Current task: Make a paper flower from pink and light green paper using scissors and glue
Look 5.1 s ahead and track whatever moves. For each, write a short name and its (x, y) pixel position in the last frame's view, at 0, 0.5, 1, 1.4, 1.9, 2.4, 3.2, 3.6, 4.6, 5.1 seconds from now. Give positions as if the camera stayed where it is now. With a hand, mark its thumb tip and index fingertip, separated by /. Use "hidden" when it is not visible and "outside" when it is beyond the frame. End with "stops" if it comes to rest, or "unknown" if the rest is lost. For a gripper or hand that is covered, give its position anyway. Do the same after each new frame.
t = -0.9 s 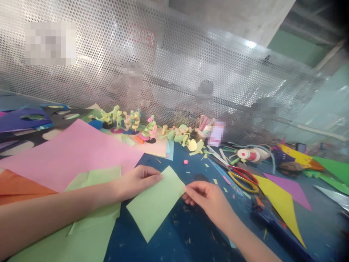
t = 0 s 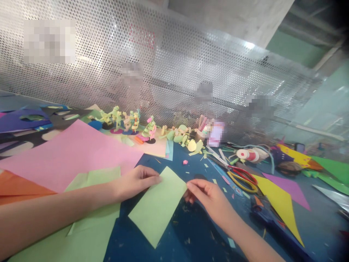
left hand: (163, 181)/(152, 191) (165, 180)/(158, 192) (161, 180)/(149, 191) (160, 178)/(145, 190) (161, 179)/(150, 191) (160, 178)/(149, 191) (160, 180)/(146, 189) (160, 182)/(150, 193) (163, 182)/(164, 189) (164, 182)/(165, 189)
right hand: (187, 182)/(182, 194) (184, 187)/(184, 196) (184, 187)/(184, 198) (186, 184)/(184, 195) (187, 181)/(184, 193) (185, 184)/(183, 192) (186, 183)/(184, 192) (183, 187)/(185, 195) (193, 176)/(186, 187) (186, 185)/(184, 192)

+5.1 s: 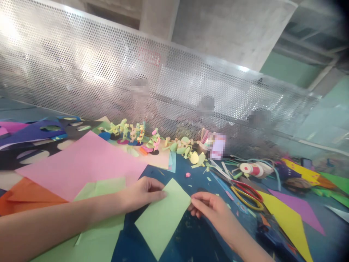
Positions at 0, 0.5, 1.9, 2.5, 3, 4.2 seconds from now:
small light green paper rectangle: (164, 218) (162, 218) (169, 189) (187, 156) (190, 161) (200, 167)
left hand: (169, 194)/(170, 201) (169, 194)/(169, 202) (197, 180)/(201, 180) (209, 127)/(203, 135) (215, 127)/(206, 133) (215, 134)/(210, 138)
right hand: (190, 198)/(188, 205) (189, 202)/(189, 208) (192, 183)/(196, 184) (211, 127)/(205, 131) (215, 132)/(208, 133) (218, 135)/(215, 138)

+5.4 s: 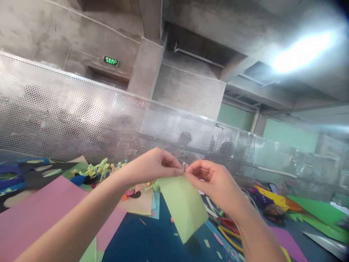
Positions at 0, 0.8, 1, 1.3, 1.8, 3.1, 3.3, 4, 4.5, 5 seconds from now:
small light green paper rectangle: (183, 206) (183, 199) (184, 203) (184, 207) (190, 212) (190, 206) (189, 205) (194, 210) (194, 210) (190, 206)
left hand: (182, 173)/(180, 177) (180, 169)/(178, 176) (178, 173)/(177, 177) (178, 175)/(177, 178) (181, 179)/(180, 181) (178, 174)/(177, 178) (180, 173)/(177, 179) (179, 182)/(177, 183) stops
right hand: (187, 176)/(187, 176) (186, 174)/(185, 175) (184, 173)/(184, 176) (186, 174)/(185, 177) (185, 177)/(186, 179) (187, 174)/(185, 177) (188, 173)/(186, 179) (188, 178)/(188, 180) (187, 177)/(189, 185) (187, 180)/(187, 183)

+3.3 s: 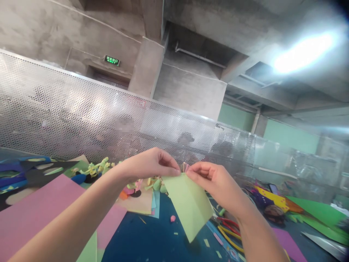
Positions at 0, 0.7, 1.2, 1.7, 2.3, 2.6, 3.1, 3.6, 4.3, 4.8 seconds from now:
small light green paper rectangle: (189, 204) (194, 209) (194, 208) (190, 205) (193, 208) (191, 208) (187, 201) (187, 190) (189, 189) (190, 190)
left hand: (180, 173)/(178, 178) (179, 181)/(177, 182) (180, 184)/(176, 183) (179, 183)/(175, 183) (178, 186)/(175, 185) (178, 187)/(175, 185) (179, 182)/(176, 185) (178, 173)/(177, 176) (179, 170)/(177, 173) (179, 170)/(178, 175)
right hand: (188, 172)/(187, 178) (188, 177)/(189, 180) (187, 176)/(189, 184) (187, 179)/(187, 182) (186, 177)/(187, 186) (185, 179)/(186, 186) (186, 179)/(186, 182) (188, 171)/(187, 175) (191, 169)/(189, 171) (192, 171)/(190, 172)

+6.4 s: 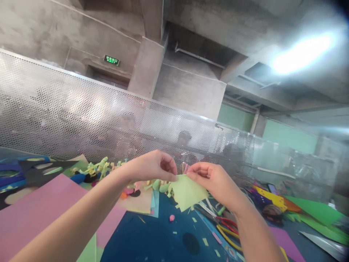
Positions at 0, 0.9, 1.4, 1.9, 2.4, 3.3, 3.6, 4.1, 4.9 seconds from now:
small light green paper rectangle: (189, 191) (192, 188) (199, 185) (196, 187) (190, 190) (189, 194) stops
left hand: (177, 180)/(174, 178) (176, 179)/(178, 177) (182, 177)/(186, 172) (180, 171)/(180, 172) (174, 178)/(174, 179) (175, 183)/(172, 187) (175, 185)/(172, 187) (181, 183)/(178, 188) (175, 186)/(182, 178)
right hand: (188, 174)/(187, 176) (191, 172)/(191, 174) (199, 170)/(197, 171) (197, 172)/(195, 173) (191, 176)/(191, 173) (188, 181)/(186, 179) (187, 183)/(186, 181) (191, 182)/(189, 178) (190, 184)/(188, 180)

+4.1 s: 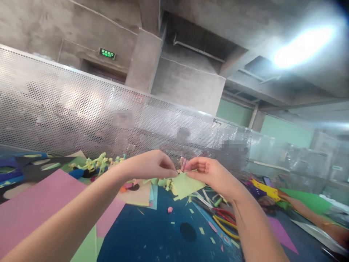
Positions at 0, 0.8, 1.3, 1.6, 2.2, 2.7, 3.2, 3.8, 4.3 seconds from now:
small light green paper rectangle: (187, 185) (185, 185) (185, 186) (186, 184) (185, 182) (184, 185) (184, 184) (185, 181) (181, 177)
left hand: (177, 175)/(174, 180) (171, 178)/(179, 170) (169, 181)/(176, 175) (171, 176)/(175, 176) (175, 168)/(165, 178) (171, 176)/(169, 181) (172, 178)/(172, 178) (169, 172)/(174, 173) (171, 166)/(170, 171)
right hand: (187, 174)/(186, 170) (187, 175)/(185, 172) (185, 179)/(179, 173) (185, 180)/(181, 176) (186, 175)/(180, 171) (184, 177)/(180, 176) (184, 178)/(179, 174) (186, 176)/(182, 173) (189, 167)/(180, 165)

